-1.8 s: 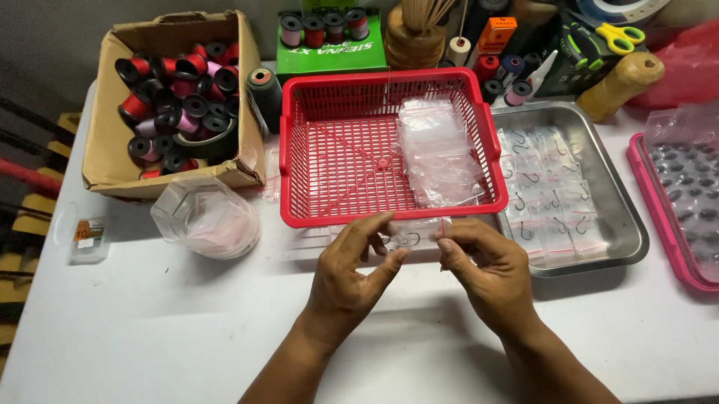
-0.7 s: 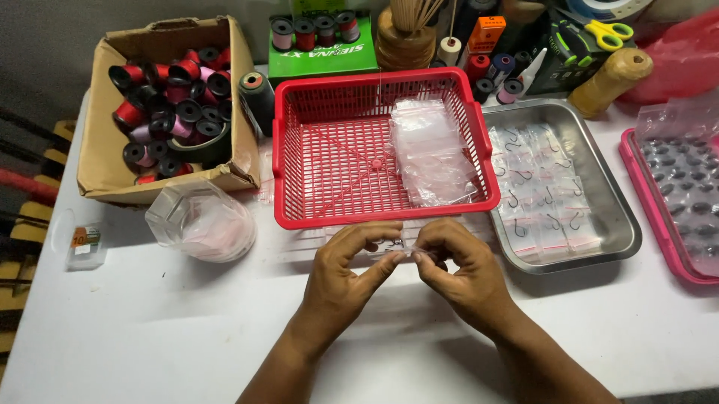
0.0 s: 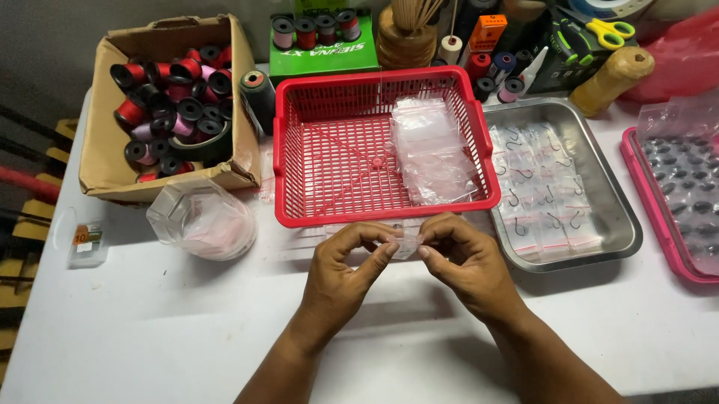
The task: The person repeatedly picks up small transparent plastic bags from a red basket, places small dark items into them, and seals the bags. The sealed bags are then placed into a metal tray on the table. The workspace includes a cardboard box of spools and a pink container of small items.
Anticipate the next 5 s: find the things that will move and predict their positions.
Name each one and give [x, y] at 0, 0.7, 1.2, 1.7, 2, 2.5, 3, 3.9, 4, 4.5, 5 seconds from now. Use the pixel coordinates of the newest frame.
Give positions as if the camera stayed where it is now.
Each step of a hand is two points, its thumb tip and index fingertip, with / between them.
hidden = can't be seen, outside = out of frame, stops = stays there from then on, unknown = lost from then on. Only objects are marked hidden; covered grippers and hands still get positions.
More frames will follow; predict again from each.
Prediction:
small clear zip bag with a fishhook: [408, 245] [410, 247] [412, 253] [409, 255] [409, 256] [411, 262] [410, 259] [415, 263] [413, 261] [411, 264] [412, 235]
left hand: [396, 246]/[396, 244] [404, 254]/[404, 247] [411, 257]/[408, 249] [411, 258]/[406, 251] [409, 259]/[407, 253] [411, 261]/[410, 258] [399, 255]/[394, 257] [409, 261]/[406, 260] [403, 257]/[402, 259] [411, 265]/[404, 258] [390, 245]/[395, 242]
right hand: [421, 251]/[422, 244] [423, 248]/[423, 250] [417, 254]/[419, 254] [414, 256]/[415, 254] [414, 256]/[414, 254] [419, 260]/[415, 257] [425, 256]/[425, 256] [417, 263]/[417, 260] [423, 261]/[421, 258] [423, 260]/[423, 259] [437, 243]/[431, 236]

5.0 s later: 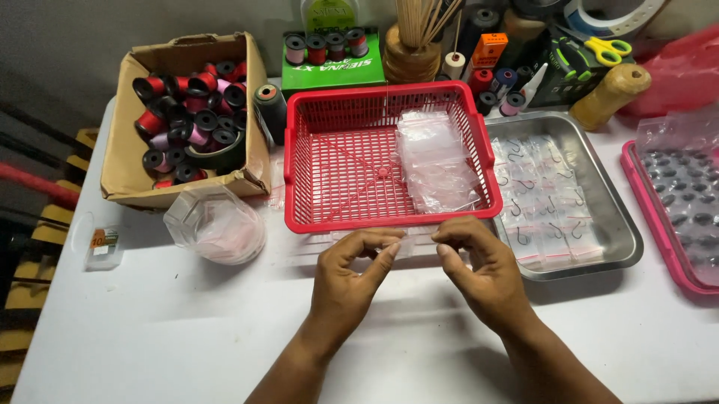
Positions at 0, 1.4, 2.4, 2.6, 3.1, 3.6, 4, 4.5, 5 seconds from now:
small clear zip bag with a fishhook: [418, 240] [425, 269] [427, 278] [424, 273] [421, 271] stops
left hand: [397, 248]/[401, 246] [422, 266]/[419, 267] [422, 273]/[417, 274] [415, 274]/[412, 270] [414, 268]/[411, 268] [411, 264]/[407, 266] [405, 261]/[400, 264] [413, 265]/[407, 266] [411, 268]/[409, 267]
right hand: [442, 248]/[436, 241] [425, 266]/[427, 264] [427, 273]/[433, 270] [434, 270]/[442, 269] [425, 269]/[431, 268] [426, 267]/[430, 266] [434, 262]/[438, 263] [434, 263]/[436, 264] [429, 266]/[433, 267]

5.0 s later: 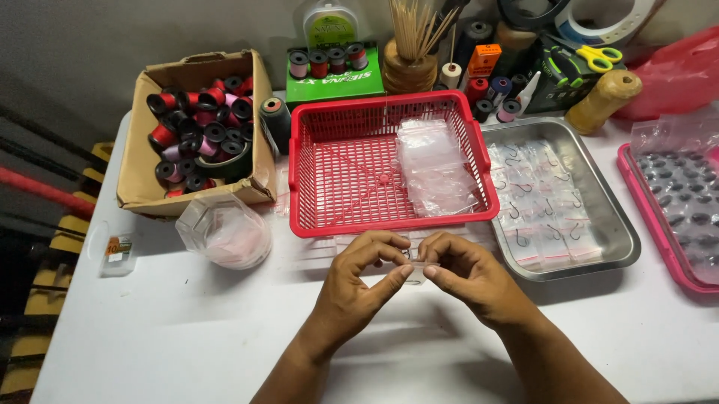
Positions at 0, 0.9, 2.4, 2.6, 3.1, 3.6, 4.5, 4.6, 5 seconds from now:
small clear zip bag with a fishhook: [417, 273] [419, 269] [556, 160] [553, 155] [552, 153] [522, 164] hidden hidden hidden
left hand: [410, 270]/[407, 269] [424, 281]/[413, 279] [457, 321]/[442, 320] [456, 322]/[440, 319] [457, 316]/[442, 314] [456, 320]/[443, 317] [457, 336]/[441, 328] [455, 344]/[442, 333] [263, 299]/[272, 281]
right hand: [428, 269]/[431, 270] [421, 270]/[422, 269] [554, 156]/[558, 157] [555, 148]/[563, 151] [547, 145]/[553, 143] [523, 167]/[530, 168] [527, 187]/[536, 191] [488, 227]/[498, 224] [378, 353]/[373, 346]

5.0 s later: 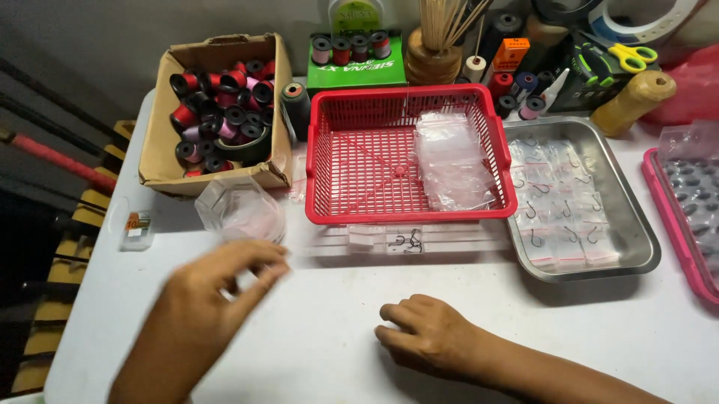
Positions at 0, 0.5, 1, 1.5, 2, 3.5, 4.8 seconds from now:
small clear zip bag with red seal: hidden hidden hidden [243, 195] [231, 188] [420, 232] [435, 252]
left hand: [281, 279]/[290, 262] [231, 214]/[255, 199] [221, 213]/[237, 217] [226, 201]/[231, 207] [214, 180]/[217, 179] [412, 241]/[411, 232] [439, 264]/[439, 245]
right hand: [387, 340]/[382, 333] [386, 345]/[390, 342] [388, 341]/[395, 340] [390, 336]/[395, 337] [390, 335]/[395, 336] [436, 230]/[430, 224] [442, 222]/[449, 261]

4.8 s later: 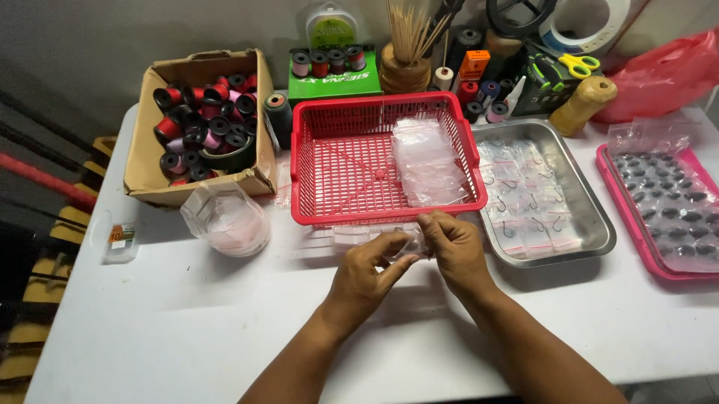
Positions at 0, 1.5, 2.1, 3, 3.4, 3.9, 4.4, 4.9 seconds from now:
small clear zip bag with red seal: [413, 244] [404, 237] [382, 234] [348, 227] stops
left hand: [418, 254]/[417, 237] [384, 232]/[385, 235] [370, 223]/[363, 223] [368, 227]/[354, 199] stops
right hand: [419, 216]/[427, 252] [416, 240]/[386, 239] [407, 241]/[395, 246] [406, 240]/[400, 232] [404, 246]/[400, 244] [401, 246]/[397, 242] [391, 247]/[397, 241] [404, 240]/[405, 238]

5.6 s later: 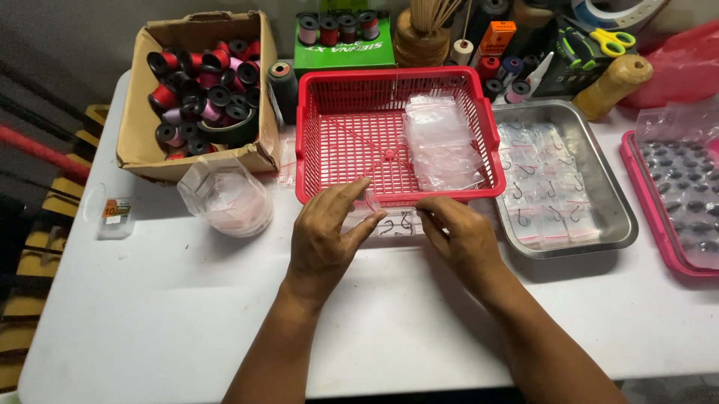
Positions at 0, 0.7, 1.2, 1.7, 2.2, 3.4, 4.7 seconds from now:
small clear zip bag with red seal: [364, 208] [366, 210] [387, 223] [395, 228] [404, 231] [405, 215] [412, 212]
dark fishhook: [410, 215] [412, 224] [418, 214] [417, 225] [413, 231] [406, 217] [412, 219]
left hand: [381, 214]/[370, 178] [384, 214]/[372, 184] [406, 234]/[401, 195] [412, 239]/[407, 206] [420, 245]/[415, 214] [404, 222]/[404, 225] [408, 222]/[410, 216]
right hand: [417, 215]/[414, 205] [421, 230]/[423, 221] [444, 212]/[439, 209] [424, 227]/[425, 230] [422, 226]/[420, 238] [420, 229]/[413, 213] [429, 222]/[412, 214]

